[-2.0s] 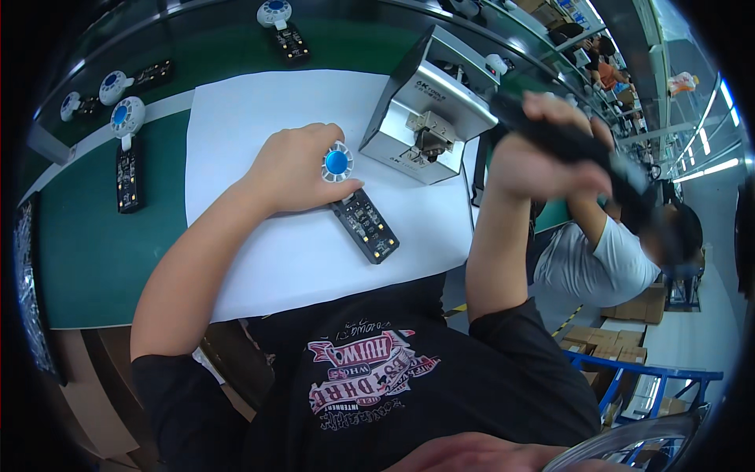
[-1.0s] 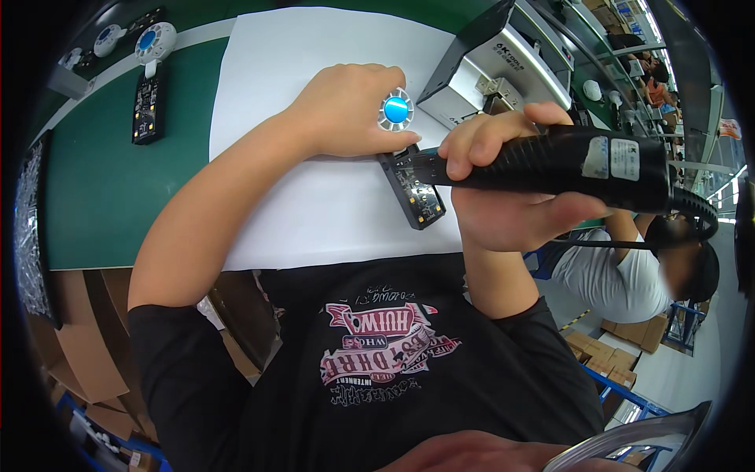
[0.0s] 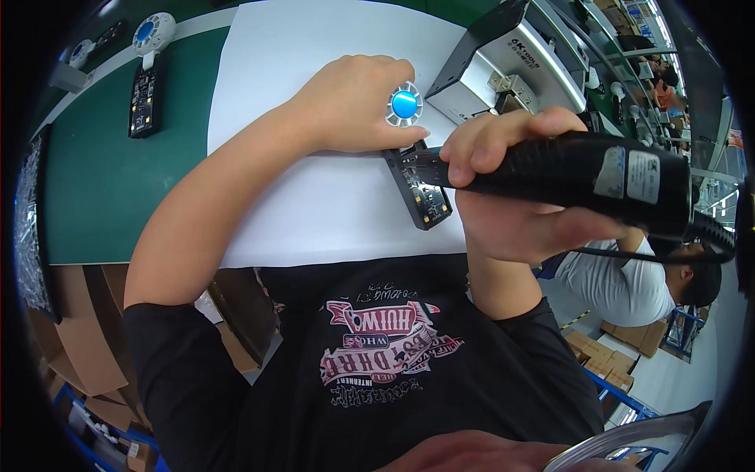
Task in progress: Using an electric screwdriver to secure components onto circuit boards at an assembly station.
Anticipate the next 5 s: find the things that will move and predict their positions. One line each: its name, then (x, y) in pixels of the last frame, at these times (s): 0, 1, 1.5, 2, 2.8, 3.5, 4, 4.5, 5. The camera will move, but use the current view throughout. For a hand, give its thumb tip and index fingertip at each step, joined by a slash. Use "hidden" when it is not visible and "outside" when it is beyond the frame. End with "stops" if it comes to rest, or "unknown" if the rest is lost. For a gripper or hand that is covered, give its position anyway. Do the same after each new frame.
black electric screwdriver: (560, 177) (541, 197) (556, 203) (653, 159) (582, 201) (579, 194) (624, 140) (572, 194) (569, 195)
handheld fan with exposed circuit board: (413, 160) (387, 143) (387, 143) (402, 149) (396, 135) (396, 135) (389, 124) (395, 112) (394, 116)
handheld fan with exposed circuit board: hidden outside (193, 59) stops
left hand: (416, 131)/(398, 89) outside (331, 105)/(313, 37) (400, 141)/(402, 90) (391, 115)/(386, 72) (382, 113)/(386, 72) (378, 105)/(375, 66) (385, 93)/(375, 54) (385, 94)/(373, 55)
right hand: (612, 260)/(545, 106) (578, 194)/(556, 173) (600, 193)/(578, 165) (677, 203)/(641, 96) (633, 277)/(591, 140) (619, 252)/(566, 147) (658, 197)/(622, 86) (618, 261)/(577, 133) (615, 271)/(572, 135)

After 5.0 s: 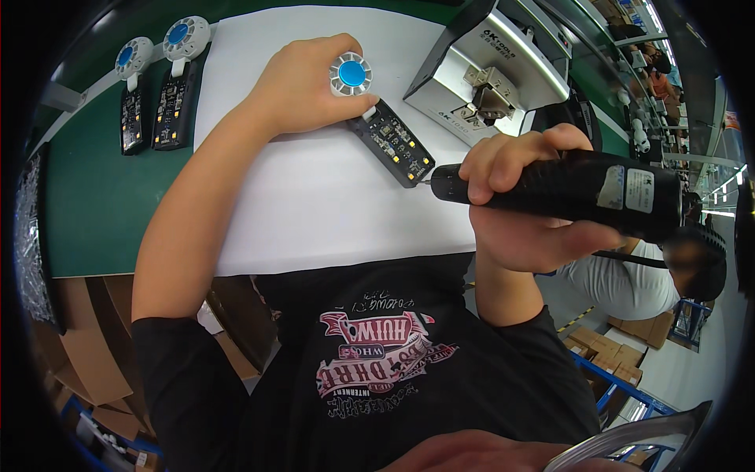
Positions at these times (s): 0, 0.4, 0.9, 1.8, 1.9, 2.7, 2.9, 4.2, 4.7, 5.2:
black electric screwdriver: (560, 189) (555, 172) (543, 201) (522, 201) (526, 200) (627, 142) (617, 136) (598, 158) (543, 153) (547, 137)
handheld fan with exposed circuit board: (380, 122) (378, 119) (332, 78) outside stops
handheld fan with exposed circuit board: (177, 81) (177, 81) (177, 81) (189, 93) (251, 105) (403, 169) (400, 156) (396, 150) stops
left hand: (369, 100)/(355, 62) (367, 100)/(352, 64) (324, 49)/(307, 9) (217, 71)/(209, 22) (268, 77)/(259, 24) (401, 147)/(393, 92) (401, 129)/(392, 79) (389, 120)/(381, 80) (394, 122)/(381, 78) (395, 119)/(384, 80)
right hand: (615, 266)/(558, 126) (616, 246)/(532, 105) (588, 195)/(560, 176) (560, 193)/(536, 171) (564, 196)/(541, 169) (658, 196)/(625, 76) (659, 195)/(604, 67) (643, 225)/(607, 92) (601, 221)/(545, 80) (600, 209)/(528, 79)

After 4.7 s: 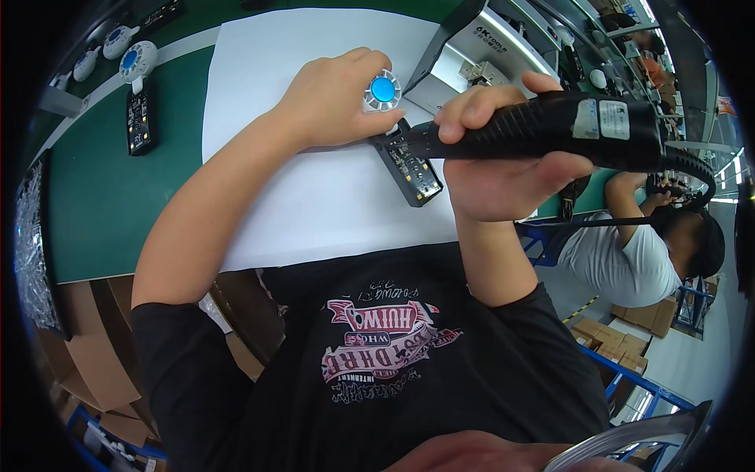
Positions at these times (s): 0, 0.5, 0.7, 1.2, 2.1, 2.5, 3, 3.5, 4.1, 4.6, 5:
black electric screwdriver: (537, 132) (539, 117) (608, 148) (571, 155) (600, 140) (585, 105) (558, 158) (561, 137) (526, 197) (519, 189) (518, 195)
handheld fan with exposed circuit board: (400, 139) (406, 133) (410, 135) (396, 120) (398, 118) (396, 115) (393, 116) (398, 112) outside stops
handheld fan with exposed circuit board: outside outside outside outside outside outside outside outside outside (91, 54) (80, 62)
left hand: (395, 114)/(381, 73) (396, 110)/(384, 74) (389, 109)/(382, 71) (381, 92)/(366, 56) (377, 92)/(364, 56) (375, 89)/(358, 53) (380, 87)/(361, 49) (373, 82)/(354, 45) outside (90, 71)/(77, 77) (89, 70)/(77, 73)
right hand: (595, 192)/(534, 66) (593, 181)/(519, 66) (638, 210)/(608, 88) (620, 205)/(570, 95) (647, 185)/(596, 73) (636, 153)/(576, 50) (605, 213)/(548, 94) (620, 181)/(562, 94) (565, 186)/(535, 165) (559, 174)/(526, 154) (557, 183)/(527, 161)

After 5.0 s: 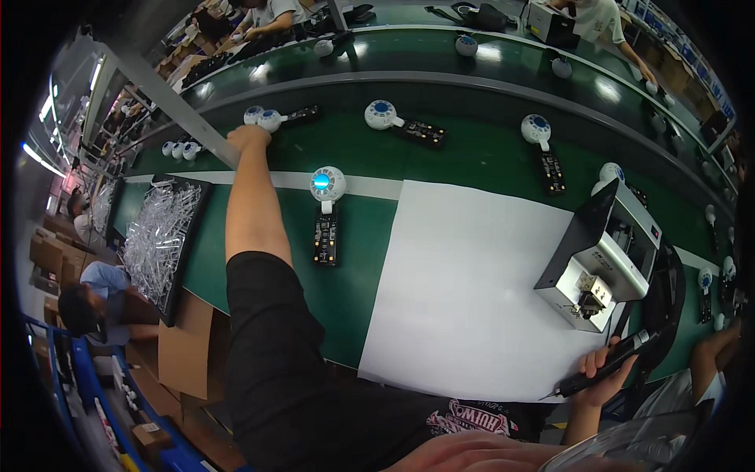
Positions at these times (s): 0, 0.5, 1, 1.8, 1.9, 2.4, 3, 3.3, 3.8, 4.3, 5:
black electric screwdriver: (602, 366) (599, 360) (598, 357) (596, 357) (597, 354) (597, 354) (602, 359) (601, 369) (657, 360) (626, 358) (617, 345)
handheld fan with exposed circuit board: (251, 122) (470, 104) (499, 138) (443, 132) (437, 127) (368, 212) (362, 223) stops
handheld fan with exposed circuit board: (544, 151) (544, 151) (544, 151) (500, 153) (495, 146) (441, 279) (457, 302) (494, 314) (527, 337) (524, 335) (526, 329)
left hand: (261, 137)/(248, 131) (418, 109)/(387, 101) (452, 140)/(435, 117) (456, 142)/(424, 132) (452, 142)/(422, 132) (387, 220)/(363, 200) (431, 199)/(432, 171) (498, 245)/(494, 211) (524, 304)/(530, 268) (519, 316)/(527, 282) (520, 310)/(527, 280)
right hand: (636, 356)/(617, 336) (630, 351)/(612, 333) (624, 348)/(608, 334) (624, 345)/(608, 333) (625, 346)/(609, 333) (630, 342)/(611, 332) (635, 347)/(615, 329) (641, 349)/(618, 338) (661, 393)/(670, 305) (651, 394)/(641, 316) (642, 383)/(628, 310)

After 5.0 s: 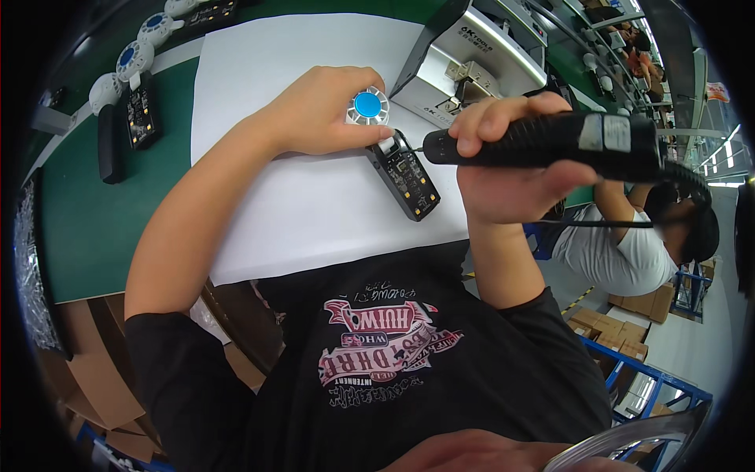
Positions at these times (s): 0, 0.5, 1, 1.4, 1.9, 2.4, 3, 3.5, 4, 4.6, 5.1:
black electric screwdriver: (543, 144) (596, 137) (547, 157) (594, 135) (635, 117) (595, 151) (545, 169) (532, 162) (617, 179) (619, 148) (575, 181)
handheld fan with exposed circuit board: (392, 153) (391, 156) (388, 143) (389, 145) (390, 149) (392, 147) (393, 147) (389, 147) (390, 150) (384, 145) (378, 141)
right hand: (598, 200)/(547, 92) (631, 190)/(600, 81) (608, 216)/(558, 90) unknown

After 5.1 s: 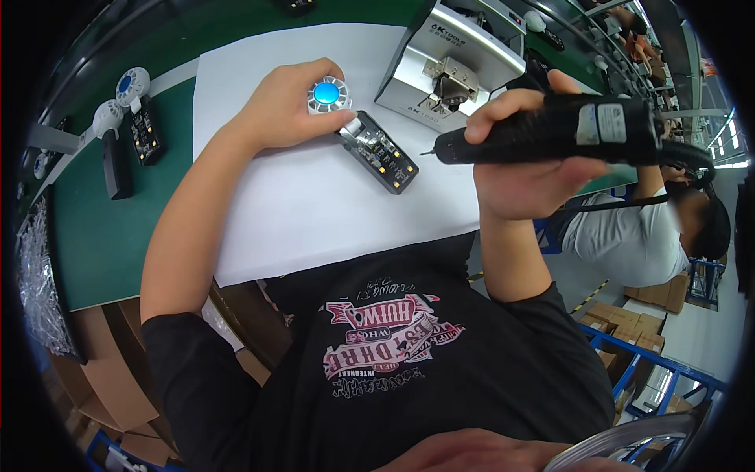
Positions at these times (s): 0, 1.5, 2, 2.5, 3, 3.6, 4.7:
black electric screwdriver: (549, 133) (548, 122) (518, 151) (548, 151) (502, 178) stops
handheld fan with exposed circuit board: (360, 133) (356, 127) (354, 132) (349, 113) outside stops
handheld fan with exposed circuit board: (297, 6) (297, 6) (297, 6) (297, 6) (297, 6) outside outside
left hand: (345, 117)/(337, 84) (337, 111)/(329, 79) (339, 109)/(330, 81) (323, 96)/(307, 72) outside/(187, 13) outside outside/(245, 5)
right hand: (614, 186)/(541, 65) (620, 174)/(548, 55) (592, 198)/(516, 84) (596, 154)/(565, 114) (544, 163)/(513, 143) stops

